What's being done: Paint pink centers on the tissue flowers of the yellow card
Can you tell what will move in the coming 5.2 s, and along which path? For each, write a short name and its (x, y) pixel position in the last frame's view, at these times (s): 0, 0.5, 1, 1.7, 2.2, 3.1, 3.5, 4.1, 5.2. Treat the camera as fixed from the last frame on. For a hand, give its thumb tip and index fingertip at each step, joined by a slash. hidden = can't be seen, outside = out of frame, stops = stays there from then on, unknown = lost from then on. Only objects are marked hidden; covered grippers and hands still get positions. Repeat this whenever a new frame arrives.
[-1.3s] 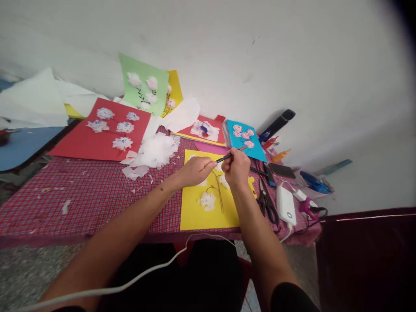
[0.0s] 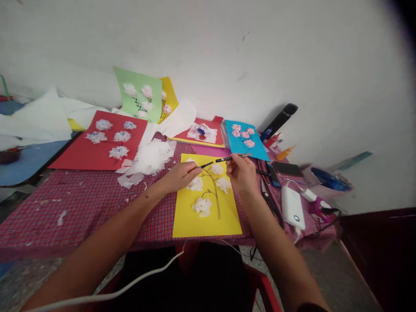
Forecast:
black paintbrush: (231, 158) (223, 164) (221, 168) (219, 172) (221, 174) (227, 170) (228, 168) stops
small clear brush cap: (201, 167) (203, 171) (204, 173) (203, 175) (202, 177) (207, 177) hidden hidden hidden
left hand: (202, 170)/(194, 177) (204, 173)/(196, 179) (204, 175)/(196, 181) (204, 178)/(197, 182) (206, 178)/(203, 179) (208, 177)/(205, 181) (210, 180)/(205, 190) (209, 178)/(204, 187) (207, 179)/(203, 185)
right hand: (232, 154)/(234, 158) (226, 159)/(227, 164) (221, 163)/(222, 169) (216, 168)/(219, 172) (210, 176)/(211, 174) (213, 172)/(212, 177) (210, 174)/(213, 179) (213, 173)/(212, 178) (220, 170)/(220, 176)

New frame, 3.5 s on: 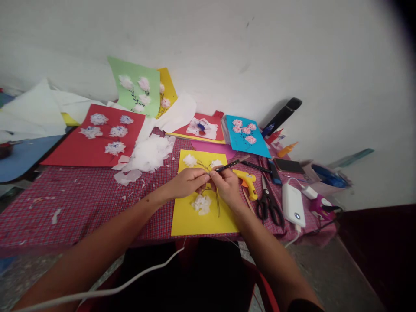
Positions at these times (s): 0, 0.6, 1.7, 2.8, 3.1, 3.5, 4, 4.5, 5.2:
black paintbrush: (229, 166) (229, 168) (231, 165) (234, 172) (233, 169) (243, 162) (237, 165) (245, 166) (236, 167)
left hand: (209, 177)/(204, 188) (209, 176)/(204, 184) (207, 176)/(202, 183) (204, 173)/(203, 173) (204, 171)/(202, 171) (191, 155)/(189, 159) (192, 161)/(188, 166) stops
right hand: (210, 171)/(212, 177) (213, 170)/(212, 175) (220, 167)/(220, 174) (222, 173)/(221, 169) (227, 168)/(225, 167) (235, 161)/(235, 162) (231, 164)/(232, 167) (238, 164)/(240, 167) (232, 165)/(233, 168)

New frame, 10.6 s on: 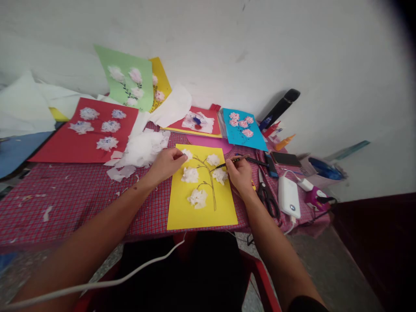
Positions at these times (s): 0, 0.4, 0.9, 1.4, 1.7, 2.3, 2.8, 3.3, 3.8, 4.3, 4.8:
black paintbrush: (230, 162) (231, 162) (224, 149) (218, 150) (218, 151) (219, 151) (220, 152) (221, 152) (243, 141) (228, 158) (230, 166)
left hand: (187, 157)/(184, 161) (187, 157)/(184, 160) (187, 157)/(184, 160) (187, 157)/(184, 161) (187, 157)/(184, 161) (187, 157)/(184, 161) (187, 157)/(184, 161) (186, 157)/(184, 161) (190, 155)/(188, 158) (190, 158)/(190, 154) (191, 159)/(190, 154)
right hand: (227, 160)/(228, 162) (228, 159)/(229, 161) (220, 147)/(222, 151) (213, 149)/(216, 154) (213, 149)/(216, 153) (214, 149)/(217, 152) (216, 149)/(218, 153) (218, 149)/(219, 152) (239, 139)/(240, 140) (224, 158)/(225, 155) (227, 167)/(226, 164)

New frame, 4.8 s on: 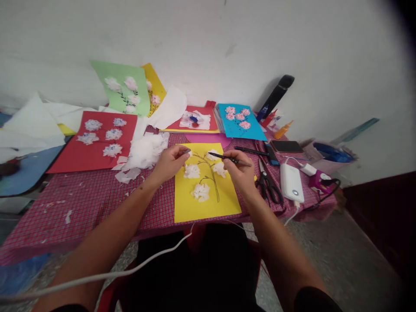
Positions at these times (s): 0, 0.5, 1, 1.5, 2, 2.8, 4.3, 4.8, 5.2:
black paintbrush: (228, 158) (213, 159) (214, 158) (217, 158) (219, 159) (220, 161) (216, 168) (223, 173) (218, 181)
right hand: (224, 159)/(223, 157) (211, 158)/(209, 159) (213, 161)/(210, 159) (214, 160)/(214, 159) (217, 159)/(216, 160) (217, 160)/(216, 161) (212, 167)/(212, 170) (219, 174)/(217, 172) (217, 183)/(215, 182)

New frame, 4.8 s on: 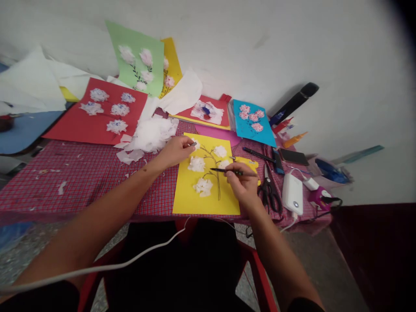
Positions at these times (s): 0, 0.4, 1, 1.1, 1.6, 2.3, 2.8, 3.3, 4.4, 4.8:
black paintbrush: (231, 172) (225, 180) (222, 180) (222, 179) (224, 178) (227, 177) (229, 176) (229, 177) (236, 177) (229, 177)
right hand: (227, 172)/(225, 169) (222, 181)/(221, 180) (220, 182)/(218, 181) (220, 180)/(218, 179) (222, 179)/(220, 178) (225, 178)/(224, 177) (226, 177)/(225, 177) (226, 177)/(225, 177) (232, 176)/(231, 177) (225, 177)/(224, 176)

